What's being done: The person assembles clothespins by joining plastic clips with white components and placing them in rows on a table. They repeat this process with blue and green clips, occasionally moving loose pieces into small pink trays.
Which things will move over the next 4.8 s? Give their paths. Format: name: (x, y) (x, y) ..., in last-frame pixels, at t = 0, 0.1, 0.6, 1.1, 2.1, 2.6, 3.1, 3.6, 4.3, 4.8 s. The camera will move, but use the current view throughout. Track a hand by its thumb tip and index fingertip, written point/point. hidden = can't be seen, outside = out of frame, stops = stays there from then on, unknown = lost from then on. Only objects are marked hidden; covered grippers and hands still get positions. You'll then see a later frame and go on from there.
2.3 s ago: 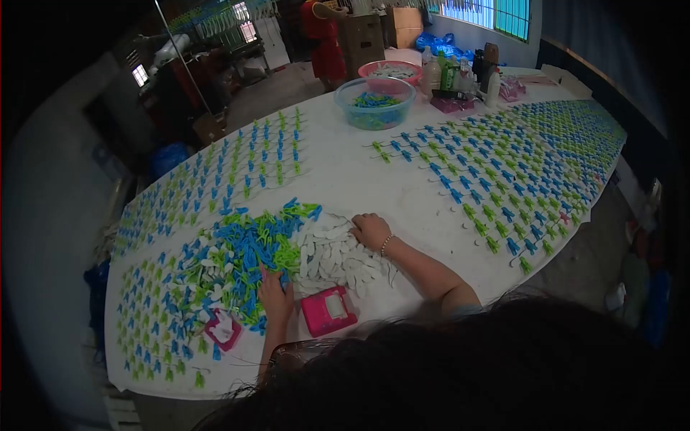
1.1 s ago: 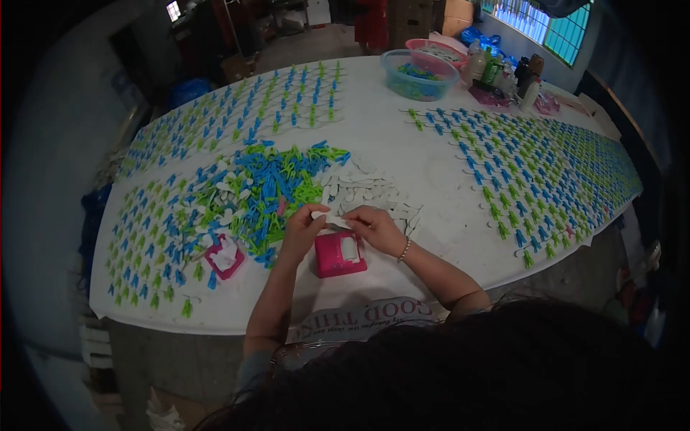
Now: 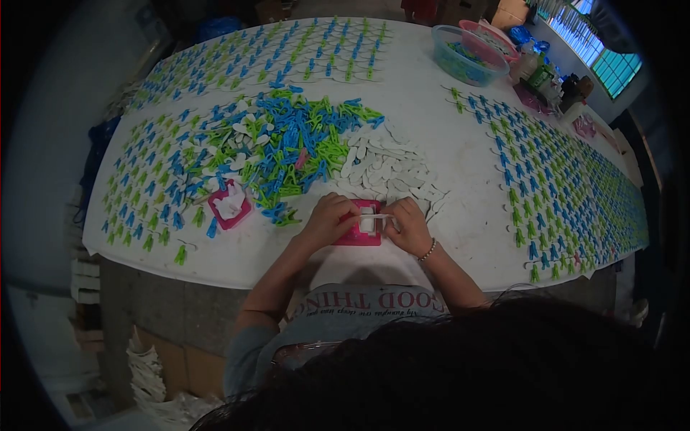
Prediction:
blue plastic clip: hidden hidden hidden hidden hidden (345, 161) (370, 207) (373, 198) (441, 95) (447, 93)
flat white strip: (372, 217) (378, 213) (368, 212) (365, 218) (315, 217) (321, 200) (345, 204) (358, 195) (439, 94) (446, 91)
left hand: (357, 220)/(353, 216) (361, 221)/(358, 217) (361, 221)/(358, 213) (352, 223)/(352, 211) (327, 227)/(316, 215) (322, 219)/(314, 200) (346, 214)/(337, 195) (352, 214)/(345, 193) (315, 187)/(313, 185) (318, 183)/(315, 180)
right hand: (390, 221)/(386, 213) (392, 216)/(389, 207) (368, 222)/(369, 203) (383, 226)/(379, 211) (329, 179)/(321, 176) (344, 171)/(342, 153) (385, 215)/(381, 197) (381, 206)/(379, 191) (436, 97)/(434, 99) (439, 94)/(436, 96)

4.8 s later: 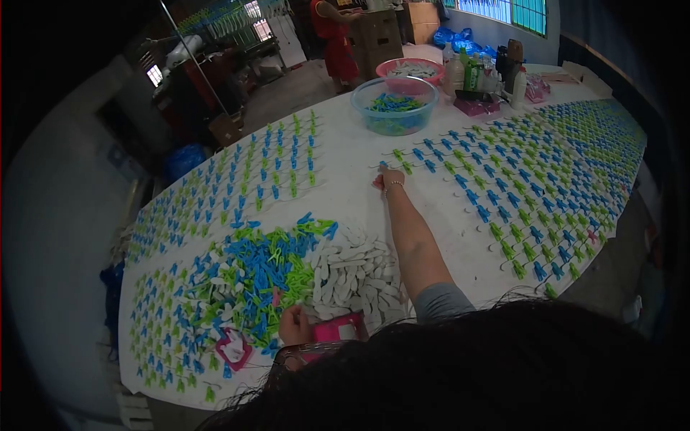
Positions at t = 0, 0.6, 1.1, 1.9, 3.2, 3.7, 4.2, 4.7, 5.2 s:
green plastic clip: hidden hidden hidden hidden hidden hidden hidden (292, 320) (304, 359)
flat white strip: hidden (345, 239) (328, 266) (323, 360) (321, 357) (340, 351) (301, 342) (276, 351) (291, 354)
left hand: (301, 309)/(298, 307) (302, 314)/(299, 309) (285, 318)/(277, 315) (325, 343)/(325, 339) (327, 348)/(320, 339) (344, 343)/(339, 335) (323, 342)/(312, 332) (299, 347)/(288, 334) (317, 350)/(305, 332)
right hand: (381, 167)/(379, 171) (352, 236)/(357, 229) (338, 260)/(345, 254) (350, 343)/(345, 339) (349, 342)/(339, 333) (368, 336)/(359, 328) (326, 304)/(321, 297) (308, 301)/(311, 296) (341, 342)/(342, 334)

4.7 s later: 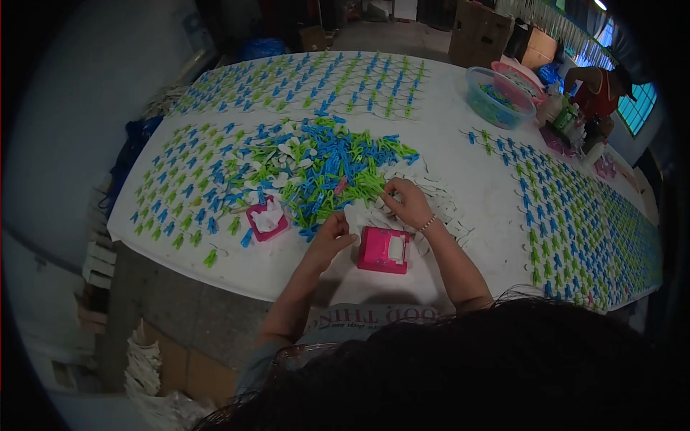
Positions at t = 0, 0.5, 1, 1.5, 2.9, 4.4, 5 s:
green plastic clip: (379, 200) (393, 233) (420, 178) (447, 134) (456, 130) stops
flat white strip: (353, 221) (379, 225) (407, 173) (443, 133) (454, 126) stops
flat white strip: hidden hidden hidden hidden (431, 163) (410, 241) (392, 244)
left hand: (355, 236)/(349, 220) (377, 243)/(374, 222) (371, 216)/(366, 205) (364, 207)/(361, 206) (365, 209)/(362, 208) (395, 248)/(393, 245) (386, 247)/(386, 233)
right hand: (385, 198)/(388, 195) (407, 243)/(413, 235) (433, 188)/(429, 190) (448, 136)/(444, 138) (435, 168)/(439, 168) (421, 244)/(419, 233) (399, 252)/(398, 238)

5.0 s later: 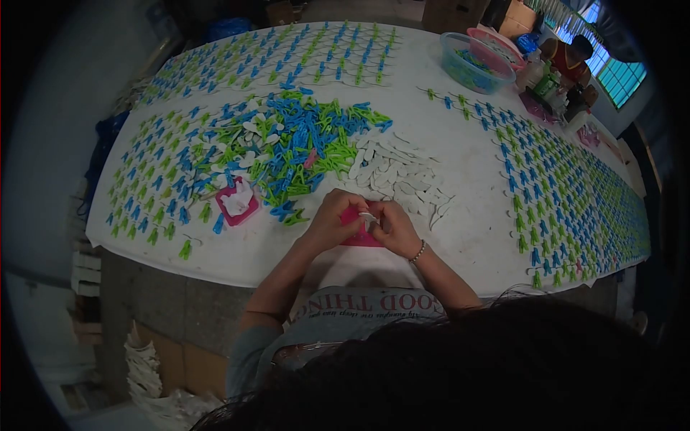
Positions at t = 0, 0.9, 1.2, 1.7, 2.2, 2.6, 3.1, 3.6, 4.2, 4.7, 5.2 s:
green plastic clip: hidden hidden hidden (347, 155) (377, 204) (369, 204) (461, 140) (488, 136) stops
flat white strip: (368, 217) (389, 216) (337, 193) (324, 200) (353, 198) (355, 199) (449, 136) (483, 134) stops
flat white strip: hidden hidden hidden hidden hidden hidden hidden hidden hidden (418, 151) (384, 165)
left hand: (361, 221)/(360, 206) (382, 226)/(383, 215) (340, 214)/(330, 203) (327, 218)/(316, 204) (355, 218)/(347, 199) (357, 221)/(349, 199) (332, 186)/(329, 181) (328, 186)/(326, 184) (334, 187)/(332, 184) (333, 186)/(332, 184) (355, 171)/(355, 166)
right hand: (376, 225)/(374, 210) (402, 217)/(397, 203) (357, 187)/(361, 175) (349, 167)/(357, 154) (392, 209)/(391, 195) (382, 211)/(382, 197) (470, 143)/(463, 146) (495, 139)/(486, 138) (436, 146)/(442, 140) (425, 161)/(425, 158) (405, 170)/(402, 174)

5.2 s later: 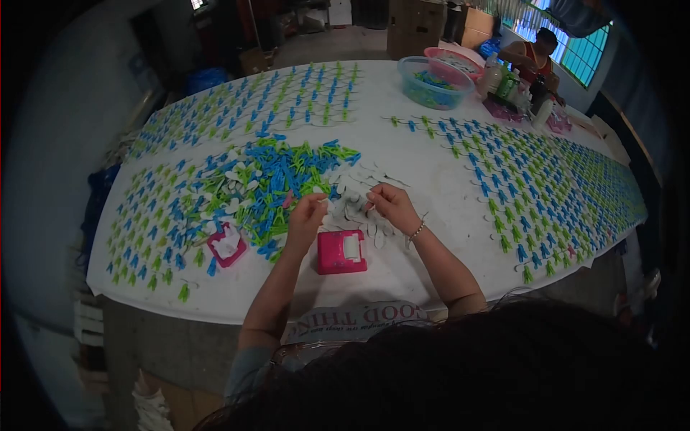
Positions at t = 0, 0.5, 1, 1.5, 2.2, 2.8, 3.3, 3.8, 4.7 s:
flat white strip: (350, 194) (340, 227) (338, 239) (347, 243) (354, 234) (347, 243) (361, 238) (299, 239) (310, 230)
left hand: (324, 203)/(324, 199) (334, 224)/(338, 220) (329, 237)/(327, 232) (336, 248)/(332, 245) (348, 247)/(344, 241) (336, 249)/(335, 239) (355, 248)/(354, 236) (309, 253)/(298, 244) (316, 244)/(306, 229)
right hand: (370, 195)/(369, 200) (354, 236)/(349, 235) (352, 243)/(350, 238) (365, 247)/(362, 241) (357, 246)/(355, 228) (363, 249)/(358, 235) (374, 238)/(366, 224) (317, 221)/(311, 217) (346, 234)/(339, 215)

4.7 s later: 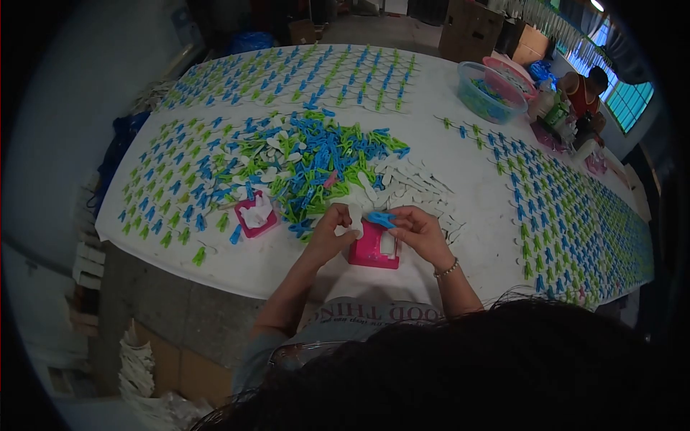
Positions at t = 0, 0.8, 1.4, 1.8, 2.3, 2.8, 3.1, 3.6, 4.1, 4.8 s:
blue plastic clip: (381, 220) (447, 160) (484, 156) stops
flat white strip: (357, 220) (436, 155) (480, 153) stops
flat white strip: hidden hidden hidden hidden (450, 184) (394, 208) (391, 220) (385, 226) (381, 235) (403, 232)
left hand: (358, 234)/(350, 216) (352, 212)/(348, 199) (345, 202)/(344, 204) (347, 204)/(345, 205) (349, 205)/(347, 204) (382, 205)/(383, 203) (374, 207)/(375, 209) (375, 220)/(376, 216) (371, 234)/(369, 229) (390, 242)/(386, 239)
right hand: (393, 231)/(390, 210) (450, 174)/(448, 175) (487, 157)/(481, 158) (463, 162)/(464, 167) (454, 189)/(454, 190) (409, 219)/(409, 215) (409, 222)/(401, 228) (396, 239)/(395, 231) (394, 243)/(393, 236) (403, 237)/(406, 222)

